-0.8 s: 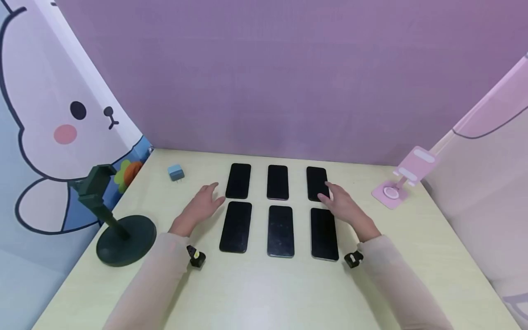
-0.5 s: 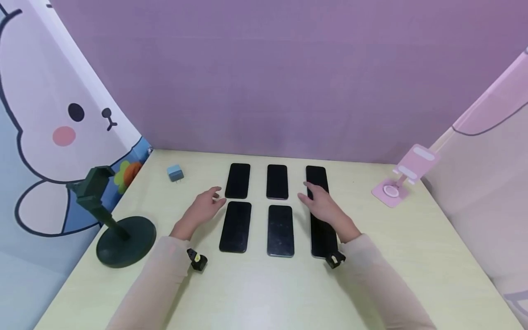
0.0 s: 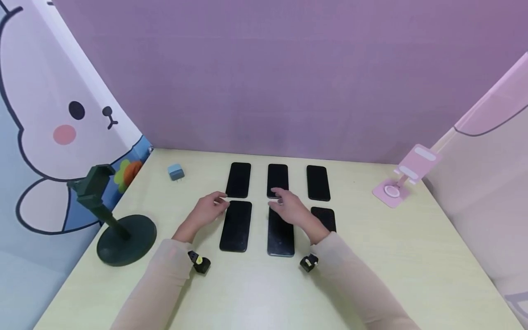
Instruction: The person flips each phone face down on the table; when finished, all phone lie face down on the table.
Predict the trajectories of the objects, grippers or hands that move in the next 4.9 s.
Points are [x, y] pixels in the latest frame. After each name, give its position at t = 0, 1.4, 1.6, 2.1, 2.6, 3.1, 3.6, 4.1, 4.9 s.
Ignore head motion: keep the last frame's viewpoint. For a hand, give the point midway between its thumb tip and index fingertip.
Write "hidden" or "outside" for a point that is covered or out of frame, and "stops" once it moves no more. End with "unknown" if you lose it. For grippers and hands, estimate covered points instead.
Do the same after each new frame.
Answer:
left hand: [226, 200] [228, 208] [228, 209] [229, 209] [238, 202] [240, 198] [239, 196] [235, 192] [224, 201]
right hand: [269, 196] [246, 209] [247, 208] [245, 203] [247, 199] [245, 197] [243, 196] [238, 201] [239, 206]

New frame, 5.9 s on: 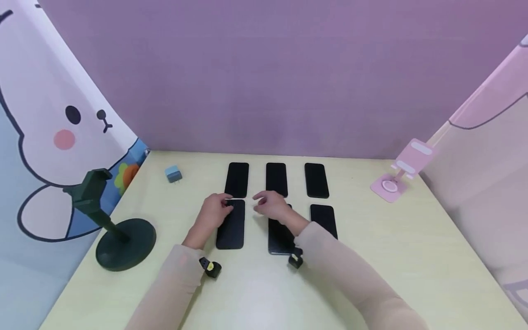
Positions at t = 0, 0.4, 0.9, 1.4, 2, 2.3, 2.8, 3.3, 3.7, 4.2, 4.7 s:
blue phone: [280, 231] [280, 231] [280, 228] [281, 229] [282, 225] [286, 224] [287, 222] [285, 222] [280, 223] [279, 225] [276, 226]
left hand: [231, 203] [261, 209] [271, 212] [271, 213] [273, 210] [280, 207] [284, 201] [282, 199] [279, 196] [272, 200] [267, 206]
right hand: [252, 204] [284, 211] [288, 214] [287, 214] [288, 204] [290, 202] [288, 200] [286, 202] [281, 206] [280, 210] [281, 211]

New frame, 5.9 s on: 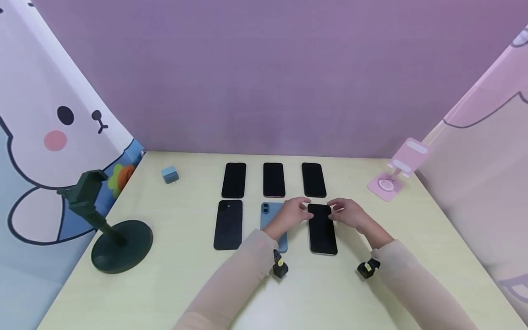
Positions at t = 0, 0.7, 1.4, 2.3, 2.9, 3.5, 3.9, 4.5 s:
left hand: [311, 208] [311, 211] [311, 211] [317, 210] [324, 206] [323, 203] [323, 202] [321, 198]
right hand: [327, 211] [326, 214] [325, 213] [329, 202] [330, 199] [328, 201] [326, 201] [322, 207]

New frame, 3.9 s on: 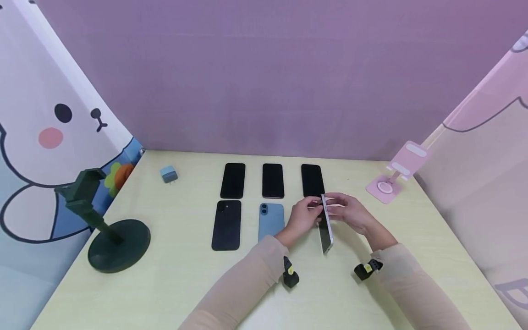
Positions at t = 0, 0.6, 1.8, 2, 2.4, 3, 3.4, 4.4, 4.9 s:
left hand: [322, 204] [320, 200] [307, 210] [308, 206] [306, 192] [306, 192] [305, 191] [307, 190] [314, 186]
right hand: [325, 203] [320, 209] [324, 214] [324, 213] [325, 192] [322, 191] [322, 191] [322, 184] [321, 179]

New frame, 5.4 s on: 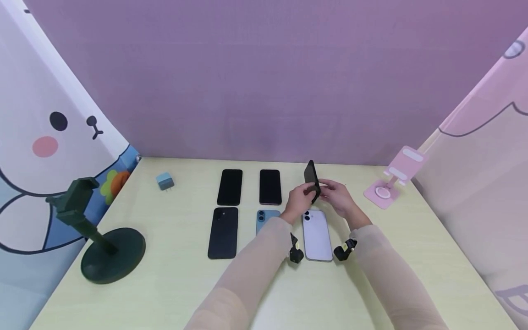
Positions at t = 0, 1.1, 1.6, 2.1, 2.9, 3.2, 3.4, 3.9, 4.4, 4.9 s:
black phone: [313, 181] [307, 182] [305, 184] stops
left hand: [314, 187] [309, 185] [304, 189] [301, 193] [300, 196] [295, 189] [279, 184] [262, 191] stops
right hand: [318, 184] [313, 192] [313, 195] [313, 196] [314, 197] [304, 189] [290, 189] [277, 194] stops

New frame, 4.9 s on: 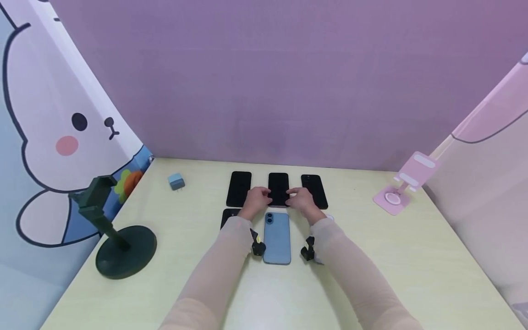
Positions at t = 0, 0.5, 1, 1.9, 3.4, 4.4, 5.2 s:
left hand: [270, 195] [269, 195] [271, 195] [279, 191] [280, 183] [270, 190] [268, 195]
right hand: [286, 198] [285, 196] [286, 192] [286, 186] [282, 190] [281, 199] [281, 199]

